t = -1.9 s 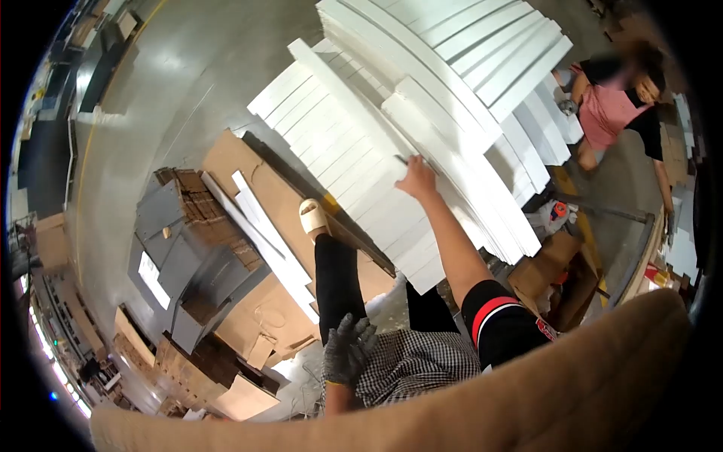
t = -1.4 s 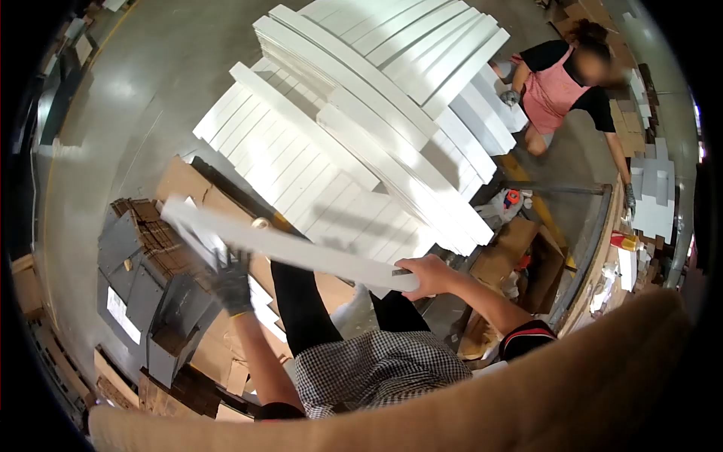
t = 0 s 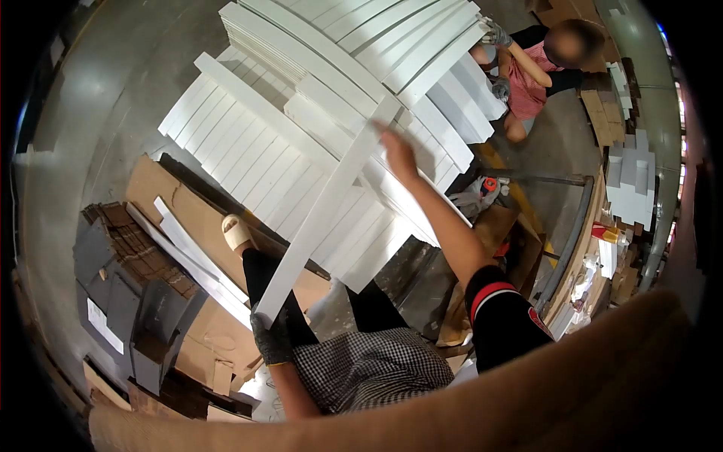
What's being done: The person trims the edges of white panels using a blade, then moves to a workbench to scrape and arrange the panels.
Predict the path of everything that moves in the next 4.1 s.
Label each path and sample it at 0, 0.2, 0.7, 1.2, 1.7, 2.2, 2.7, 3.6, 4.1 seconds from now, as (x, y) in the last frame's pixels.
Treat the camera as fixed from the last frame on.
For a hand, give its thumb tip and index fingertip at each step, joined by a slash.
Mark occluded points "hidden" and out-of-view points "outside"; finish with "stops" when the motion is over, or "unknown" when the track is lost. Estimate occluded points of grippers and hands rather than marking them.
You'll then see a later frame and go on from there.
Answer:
small metal blade: (375, 125) (381, 111) (321, 223) (374, 164) (371, 171) (360, 180) (371, 166) (366, 172) (371, 169)
right hand: (386, 139)/(373, 123) (390, 128)/(381, 109) (345, 226)/(323, 219) (384, 176)/(376, 156) (379, 180)/(373, 162) (372, 192)/(363, 177) (378, 179)/(371, 161) (377, 185)/(367, 167) (378, 181)/(372, 162)

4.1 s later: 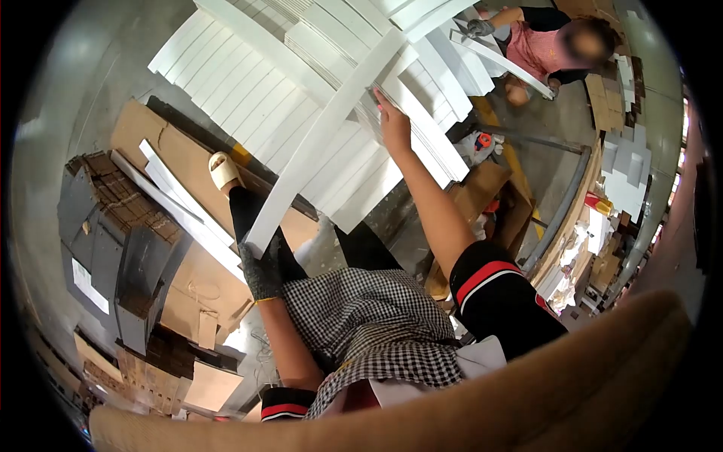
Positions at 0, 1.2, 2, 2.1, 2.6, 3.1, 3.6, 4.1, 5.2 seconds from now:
small metal blade: (374, 96) (347, 128) (374, 96) (376, 94) (309, 182) (282, 203) (287, 235) (269, 252) (314, 185)
long white panel: (321, 132) (316, 137) (315, 140) (314, 140) (311, 139) (311, 144) stops
right hand: (381, 109)/(376, 88) (361, 138)/(347, 124) (384, 109)/(375, 89) (383, 108)/(376, 87) (328, 187)/(309, 178) (312, 200)/(285, 194) (315, 236)/(288, 230) (294, 250)/(266, 243) (329, 198)/(315, 178)

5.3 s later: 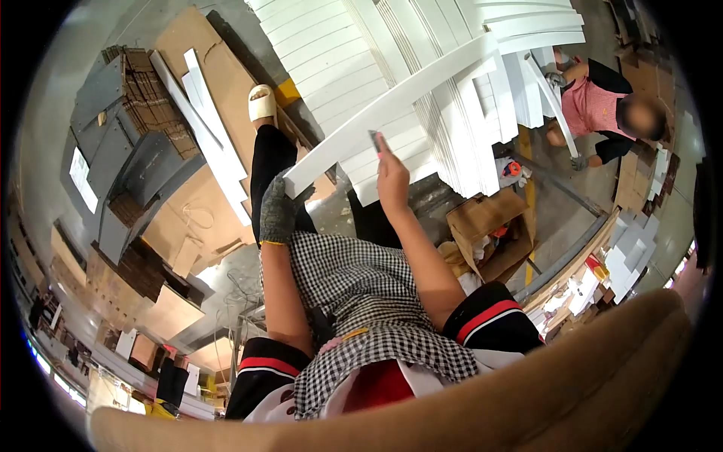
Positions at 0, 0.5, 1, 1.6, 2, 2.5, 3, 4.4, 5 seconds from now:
small metal blade: (374, 140) (370, 148) (363, 149) (388, 129) (387, 131) (421, 104) (478, 59) (491, 80) (480, 82)
left hand: (278, 179)/(293, 171) (277, 177)/(291, 170) (278, 178)/(291, 170) (279, 177)/(292, 169) (279, 178)/(292, 169) (278, 178)/(291, 169) (278, 178)/(291, 170) (264, 183)/(253, 169) (265, 180)/(253, 167)
right hand: (382, 157)/(380, 133) (379, 164)/(376, 141) (374, 167)/(368, 144) (393, 150)/(394, 124) (395, 148)/(396, 123) (422, 120)/(423, 99) (478, 70)/(482, 55) (488, 93)/(493, 80) (481, 96)/(485, 77)

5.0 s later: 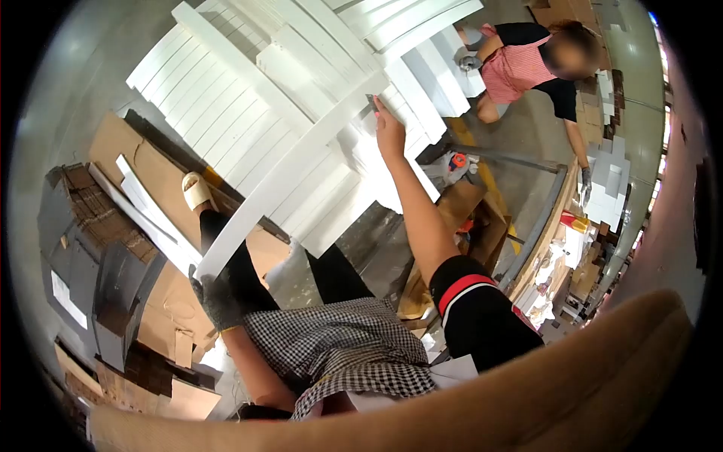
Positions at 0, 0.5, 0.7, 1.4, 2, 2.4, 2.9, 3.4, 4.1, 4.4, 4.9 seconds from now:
small metal blade: (373, 103) (369, 105) (349, 116) (394, 73) (385, 68) (384, 69) (368, 87) (272, 270) (397, 260) (510, 283) (521, 378)
long white panel: (290, 167) (290, 166) (288, 166) (290, 163) (289, 160) (288, 159) (274, 176) (298, 203) (441, 230) (525, 277) (554, 369)
left hand: (205, 276)/(194, 265) (203, 275)/(192, 264) (203, 276)/(193, 265) (204, 275)/(192, 264) (205, 275)/(192, 264) (204, 274)/(192, 264) (223, 271)/(199, 265) (239, 307)/(228, 294) (311, 366)/(316, 343) (396, 353)/(402, 330) (397, 272)/(400, 260)
right hand: (379, 117)/(376, 96) (377, 117)/(374, 98) (359, 127)/(352, 111) (401, 73)/(395, 69) (393, 66)/(387, 64) (391, 72)/(385, 67) (374, 97)/(370, 85) (285, 283)/(270, 266) (417, 256)/(391, 235) (512, 282)/(503, 267) (527, 374)/(518, 376)

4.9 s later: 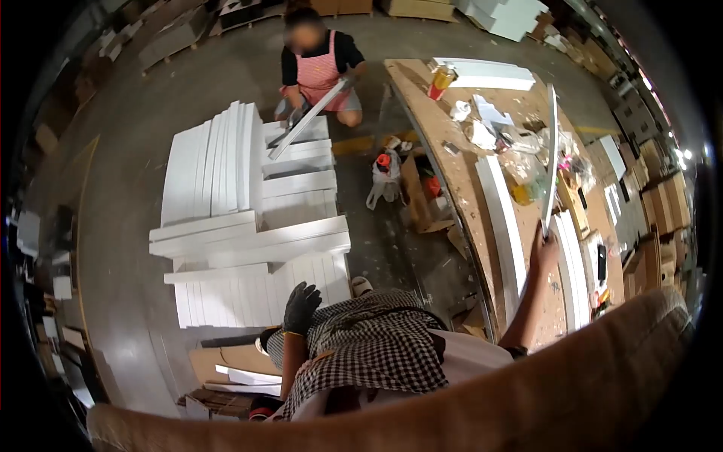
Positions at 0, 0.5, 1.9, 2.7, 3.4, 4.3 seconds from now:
small metal blade: (544, 232) (524, 265) (419, 235) (254, 276) (249, 283) (249, 233)
long white panel: (550, 186) (515, 233) (488, 216) hidden hidden hidden
long white panel: (280, 251) (280, 251) (280, 251) (260, 264) (207, 288) (243, 307)
left hand: (302, 291)/(307, 283) (307, 303)/(311, 300) (287, 313)/(288, 307) (283, 340)/(286, 335) (246, 343)/(247, 336) (259, 373)/(255, 371)
right hand: (539, 224)/(545, 232) (516, 262)/(527, 266) (426, 234)/(426, 232) (258, 276)/(252, 268) (247, 294)/(253, 298) (260, 232)/(248, 232)

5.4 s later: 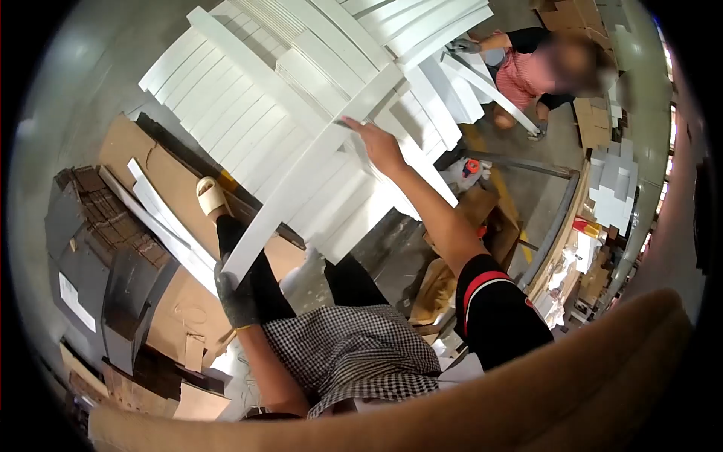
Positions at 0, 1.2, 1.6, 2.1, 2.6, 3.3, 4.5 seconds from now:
small metal blade: (343, 124) (285, 304) (341, 174) (362, 114) (307, 194) (445, 257) (510, 379)
long white panel: (307, 167) (323, 214) (336, 215) (309, 188) (305, 207) (465, 288) (528, 375)
left hand: (219, 278)/(218, 261) (246, 313)/(259, 294) (271, 329)/(259, 315) (232, 305)/(217, 291) (228, 312)/(230, 302) (341, 403)/(336, 370) (371, 231)/(366, 230)
right hand: (365, 135)/(346, 118) (304, 303)/(291, 296) (343, 183)/(336, 187) (372, 128)/(364, 111) (319, 212)/(303, 195) (457, 255)/(426, 245) (511, 368)/(509, 376)

